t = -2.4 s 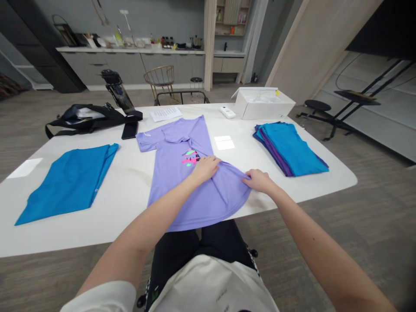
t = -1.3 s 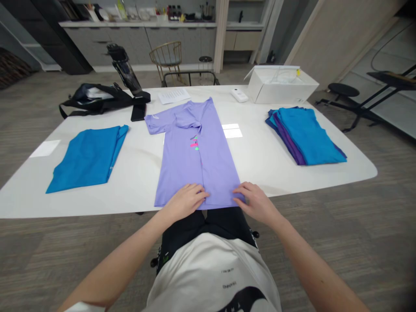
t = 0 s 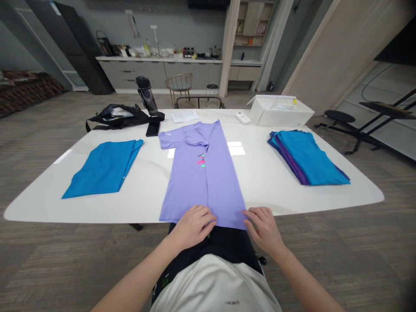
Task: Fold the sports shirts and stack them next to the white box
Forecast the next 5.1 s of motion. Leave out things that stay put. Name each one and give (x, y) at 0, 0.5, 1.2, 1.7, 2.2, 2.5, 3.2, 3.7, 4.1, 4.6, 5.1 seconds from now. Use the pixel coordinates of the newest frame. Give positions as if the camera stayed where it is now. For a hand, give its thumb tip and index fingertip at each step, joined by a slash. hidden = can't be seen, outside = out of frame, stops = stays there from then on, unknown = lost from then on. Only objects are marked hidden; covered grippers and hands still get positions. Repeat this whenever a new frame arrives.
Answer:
lavender sports shirt: (203, 172) (202, 167) (203, 165) (204, 164) (202, 165) (202, 165) (203, 167) (203, 166) (209, 166) (211, 166) (212, 163)
left hand: (214, 221)/(216, 220) (210, 190)/(212, 189) (193, 130)/(191, 129) (185, 126)/(184, 126) (168, 131)/(167, 131) (166, 130)/(163, 131) (195, 123)/(197, 122) (196, 126)/(196, 127) (199, 118)/(199, 119) (196, 120)/(196, 121) (206, 130)/(207, 129)
right hand: (244, 219)/(240, 212) (229, 186)/(228, 187) (216, 124)/(216, 120) (220, 121)/(218, 120) (187, 124)/(187, 125) (187, 122)/(187, 124) (212, 129)/(213, 132) (209, 138)/(212, 142) (221, 122)/(224, 122) (223, 124)/(223, 122) (214, 131)/(214, 131)

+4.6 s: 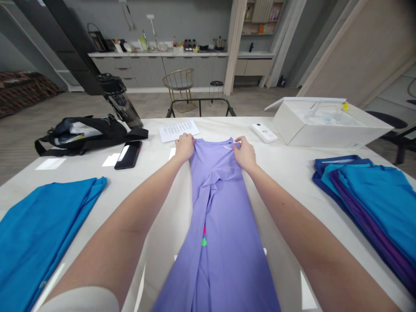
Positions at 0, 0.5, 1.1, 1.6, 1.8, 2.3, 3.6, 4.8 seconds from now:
lavender sports shirt: (218, 221) (218, 225) (222, 270) (221, 277) (220, 302) (225, 280) (231, 279) (230, 262)
left hand: (193, 140)/(194, 141) (209, 162)/(210, 159) (201, 237)/(192, 239) (167, 311)/(158, 310) outside outside outside (216, 235)/(212, 211)
right hand: (235, 147)/(235, 143) (221, 164)/(221, 161) (212, 215)/(197, 202) (201, 241)/(189, 234) (186, 267)/(175, 259) (206, 298)/(205, 288) outside (245, 175)/(246, 176)

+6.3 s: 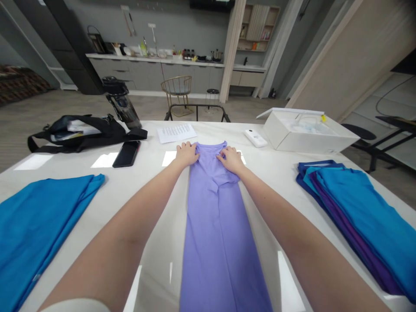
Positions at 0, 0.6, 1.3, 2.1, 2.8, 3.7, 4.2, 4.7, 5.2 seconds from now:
left hand: (200, 153)/(196, 146) (190, 144)/(188, 143) (207, 160)/(201, 151) (210, 159)/(205, 152) outside/(213, 277) outside outside outside outside
right hand: (217, 155)/(220, 157) (219, 147)/(220, 148) (214, 155)/(217, 148) (213, 155)/(216, 147) (221, 267)/(219, 253) outside outside outside outside

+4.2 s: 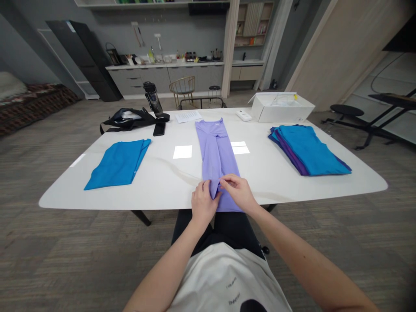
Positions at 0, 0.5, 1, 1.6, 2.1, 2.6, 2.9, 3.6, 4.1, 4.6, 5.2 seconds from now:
lavender sports shirt: (218, 165) (218, 165) (217, 166) (216, 168) (217, 167) (217, 167) (216, 152) (216, 154) stops
left hand: (216, 193)/(210, 181) (210, 194)/(211, 186) (199, 207)/(204, 202) (196, 213)/(204, 210) (198, 203)/(208, 204) (199, 202)/(205, 203) (201, 158)/(201, 160) (208, 151)/(209, 151) (208, 150)/(208, 153) (204, 150)/(203, 151) (203, 150)/(200, 152)
right hand: (220, 181)/(219, 182) (227, 182)/(217, 180) (233, 196)/(226, 196) (238, 206)/(227, 204) (243, 201)/(232, 201) (238, 198)/(232, 199) (232, 159)/(231, 163) (223, 156)/(223, 156) (223, 155)/(226, 155) (224, 154)/(229, 153) (224, 156)/(229, 154)

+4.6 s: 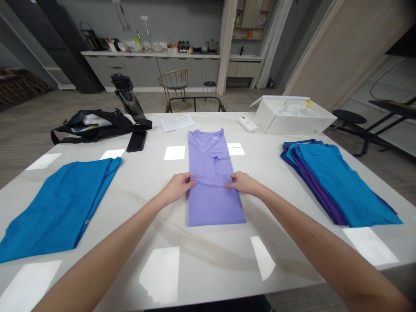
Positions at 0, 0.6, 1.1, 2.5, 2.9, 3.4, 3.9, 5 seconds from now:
lavender sports shirt: (213, 179) (213, 179) (213, 161) (210, 155) stops
left hand: (197, 183)/(196, 183) (196, 182)/(192, 186) (197, 131)/(196, 132) (202, 132)/(198, 128) (205, 135)/(200, 131) (208, 145)/(207, 140) (210, 160)/(209, 153) (186, 189)/(189, 183)
right hand: (225, 186)/(233, 186) (226, 189)/(233, 187) (226, 140)/(226, 144) (216, 132)/(220, 129) (213, 135)/(216, 131) (210, 145)/(211, 139) (212, 159)/(211, 151) (238, 187)/(237, 177)

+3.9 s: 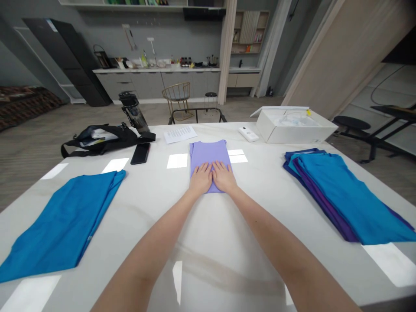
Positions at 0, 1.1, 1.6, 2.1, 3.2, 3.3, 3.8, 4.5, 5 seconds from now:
lavender sports shirt: (211, 166) (211, 166) (212, 172) (220, 245) (219, 234) (220, 235) (249, 214) outside outside
left hand: (212, 172)/(211, 165) (188, 203)/(192, 196) (187, 202)/(192, 201) outside (196, 195)/(195, 189) (197, 196)/(196, 188) (228, 167)/(225, 167) outside outside
right hand: (213, 170)/(213, 162) (241, 200)/(239, 189) (240, 200)/(237, 198) (270, 307)/(265, 302) (231, 192)/(235, 192) (233, 195)/(235, 193) (308, 181)/(298, 180) unknown

